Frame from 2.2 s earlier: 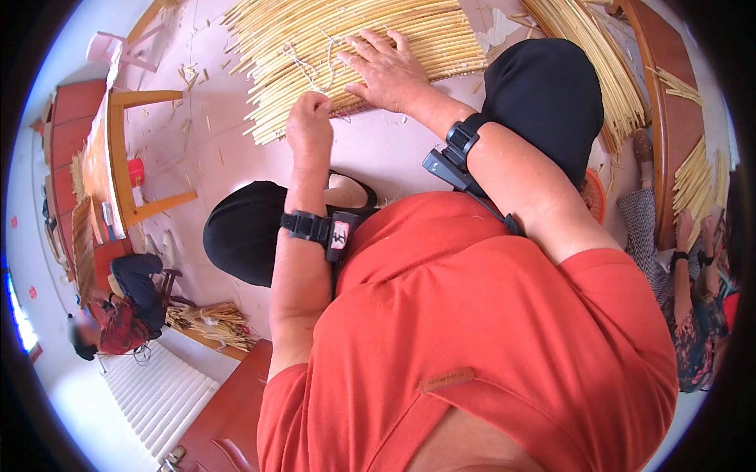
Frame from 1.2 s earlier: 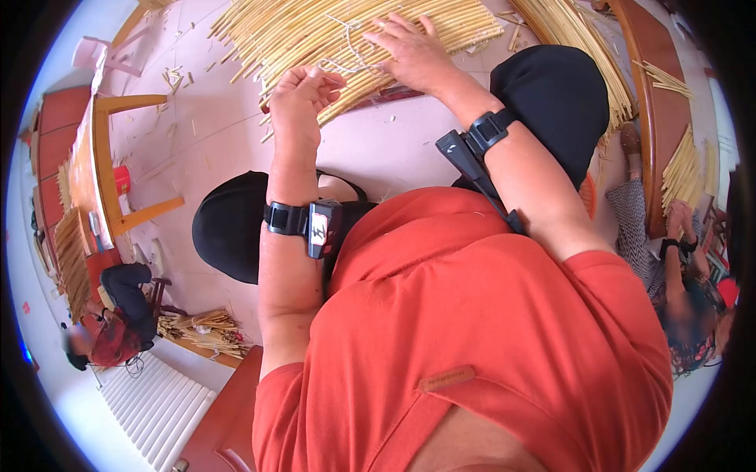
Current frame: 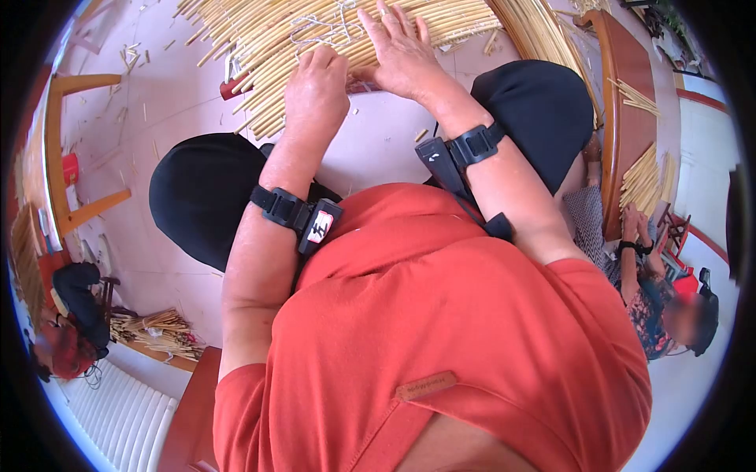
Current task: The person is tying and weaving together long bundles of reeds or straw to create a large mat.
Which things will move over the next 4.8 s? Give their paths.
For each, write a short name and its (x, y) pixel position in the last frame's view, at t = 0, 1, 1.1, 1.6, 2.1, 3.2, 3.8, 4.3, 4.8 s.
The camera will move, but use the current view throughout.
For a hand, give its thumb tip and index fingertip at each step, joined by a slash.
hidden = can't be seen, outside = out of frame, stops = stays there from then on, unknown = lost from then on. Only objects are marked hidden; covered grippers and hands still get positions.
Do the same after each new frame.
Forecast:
white string: (324, 28) (326, 38) (325, 44) (330, 47) (324, 41) (321, 53) (297, 41) (301, 45) (290, 58)
left hand: (340, 78)/(340, 74) (340, 83)/(333, 84) (343, 94)/(340, 96) (357, 85)/(365, 90) (357, 85)/(362, 94) (323, 11)/(324, 8) outside (300, 5)/(299, 1) outside
right hand: (357, 73)/(368, 8) (364, 57)/(369, 12) (364, 65)/(373, 9) (359, 71)/(375, 14) (359, 69)/(365, 14) unknown

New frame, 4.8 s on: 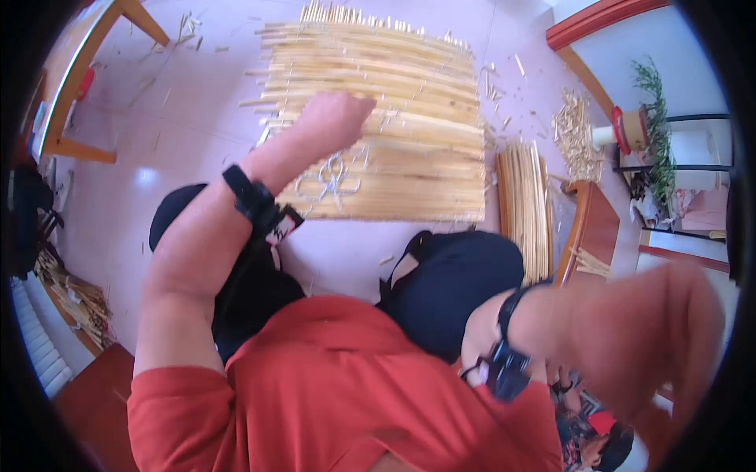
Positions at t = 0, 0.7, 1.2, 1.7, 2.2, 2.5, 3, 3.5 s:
white string: (333, 177) (336, 162) (333, 157) (431, 127) (407, 148) (398, 137) (386, 146) (384, 145)
left hand: (355, 111)/(354, 112) (380, 79)/(375, 72) (345, 71)/(352, 64) (343, 180)/(353, 185) (345, 189)/(338, 200) (301, 193)/(314, 198) (292, 180)/(316, 180) (343, 204)/(344, 194)
right hand: (680, 243)/(686, 239) (422, 91)/(425, 95) (635, 111)/(629, 109) (540, 92)/(533, 93) (448, 126)/(449, 131) (383, 172)/(385, 168) (362, 207)/(366, 206) (367, 198)/(368, 195)

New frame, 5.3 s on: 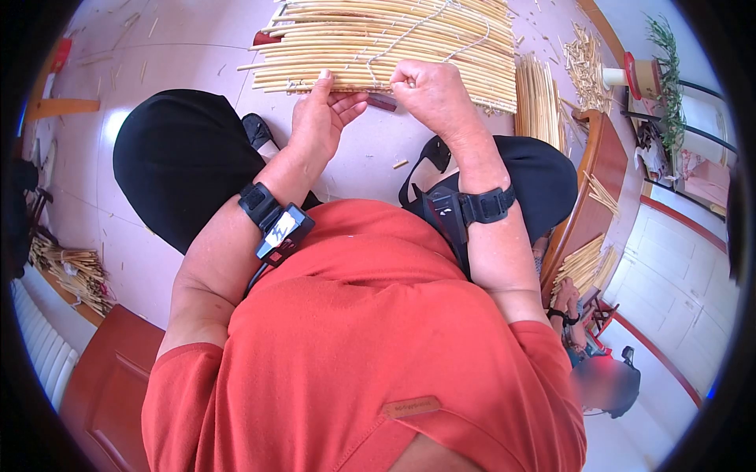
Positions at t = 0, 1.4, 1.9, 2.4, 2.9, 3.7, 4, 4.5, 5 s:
woven reed mat: hidden (382, 30) (383, 31) (386, 29) (387, 28) hidden outside outside outside
right hand: (399, 81)/(398, 80) (377, 72)/(377, 68) (378, 76)/(381, 69) (372, 88)/(379, 74) (368, 95)/(375, 80) unknown

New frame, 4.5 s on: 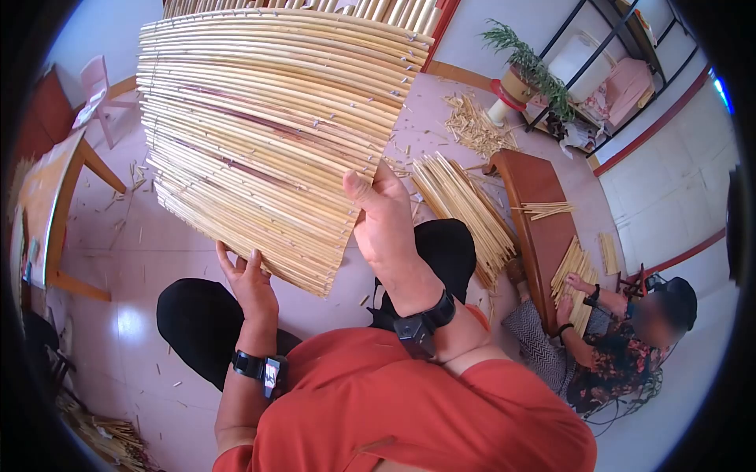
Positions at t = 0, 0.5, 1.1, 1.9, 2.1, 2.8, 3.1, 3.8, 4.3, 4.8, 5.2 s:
woven reed mat: (272, 139) (279, 141) (282, 206) (273, 214) (273, 215) (273, 218) (273, 216) (271, 217) (272, 203) (270, 195) (264, 192)
white string: hidden hidden hidden (328, 275) (333, 276) (322, 265) (320, 257) (323, 260) (323, 263) stops
left hand: (253, 250)/(221, 242) (244, 248)/(215, 238) (282, 262)/(265, 226) (279, 263)/(305, 228) (283, 266)/(303, 226) (293, 250)/(312, 220) (298, 252)/(314, 224) (301, 252)/(316, 228) (301, 261)/(319, 237) (283, 269)/(296, 249) (295, 266)/(302, 269)
right hand: (352, 168)/(341, 149) (342, 187)/(338, 162) (318, 243)/(314, 234) (321, 244)/(318, 253) (322, 246)/(319, 250) (323, 242)/(321, 249) (323, 239)/(320, 238) (326, 244)/(323, 234) (346, 234)/(335, 223) (334, 266)/(338, 274) (334, 248)/(329, 237)

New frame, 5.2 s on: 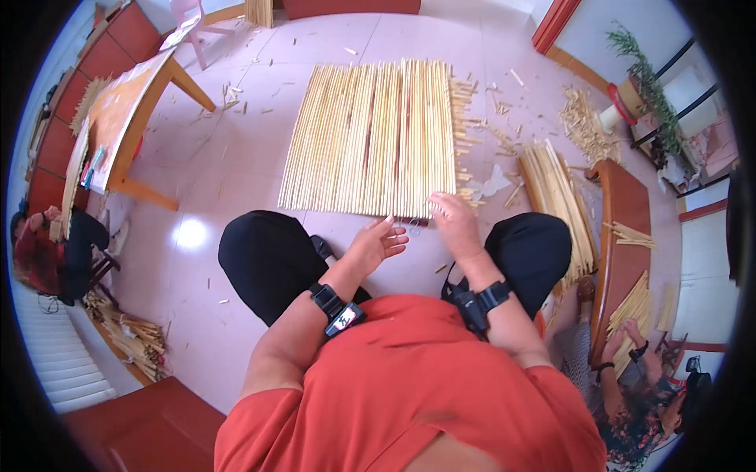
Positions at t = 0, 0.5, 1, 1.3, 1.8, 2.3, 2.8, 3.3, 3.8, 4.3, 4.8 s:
left hand: (389, 220)/(395, 224) (397, 214)/(400, 214) (400, 211)/(401, 211) (402, 213)/(404, 216) (401, 213)/(403, 214) (402, 213)/(404, 213) (401, 214)/(405, 215) (410, 222)/(411, 228) (405, 253)/(405, 251) (384, 225)/(397, 233) (393, 296)/(383, 290)
right hand: (437, 213)/(434, 200) (406, 211)/(405, 205) (398, 209)/(400, 208) (398, 208)/(399, 208) (400, 209)/(402, 207) (399, 210)/(402, 209) (404, 185)/(405, 198) (417, 180)/(417, 192) (420, 186)/(420, 195) stops

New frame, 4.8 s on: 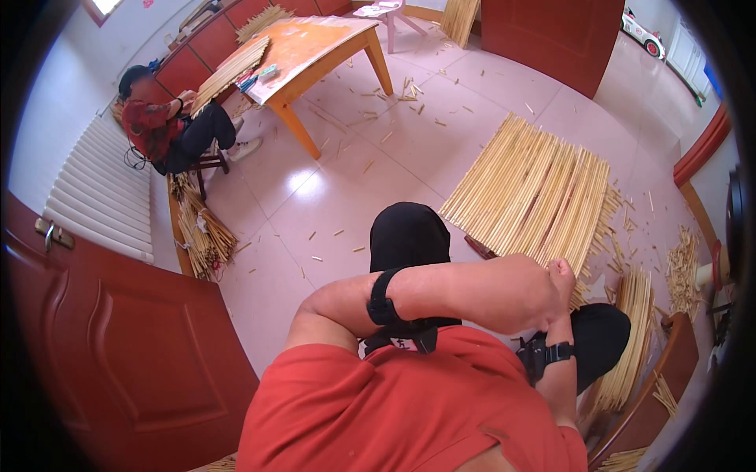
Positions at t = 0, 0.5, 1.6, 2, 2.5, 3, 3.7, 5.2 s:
white string: hidden hidden (539, 251) (522, 251) (536, 212) (533, 205) (531, 233) (510, 266)
left hand: (544, 324)/(537, 317) (530, 404)/(529, 391) (506, 254)/(517, 238) (530, 226)/(526, 228) (518, 246)/(515, 241) (536, 159)/(535, 154) (513, 247)/(513, 246) (518, 254)/(518, 264)
right hand: (553, 259)/(548, 267) (554, 264)/(550, 263) (597, 186)/(590, 187) (550, 214)/(544, 218) (554, 214)/(547, 217) (551, 217)/(544, 222) (550, 218)/(545, 222) (526, 243)/(538, 231)

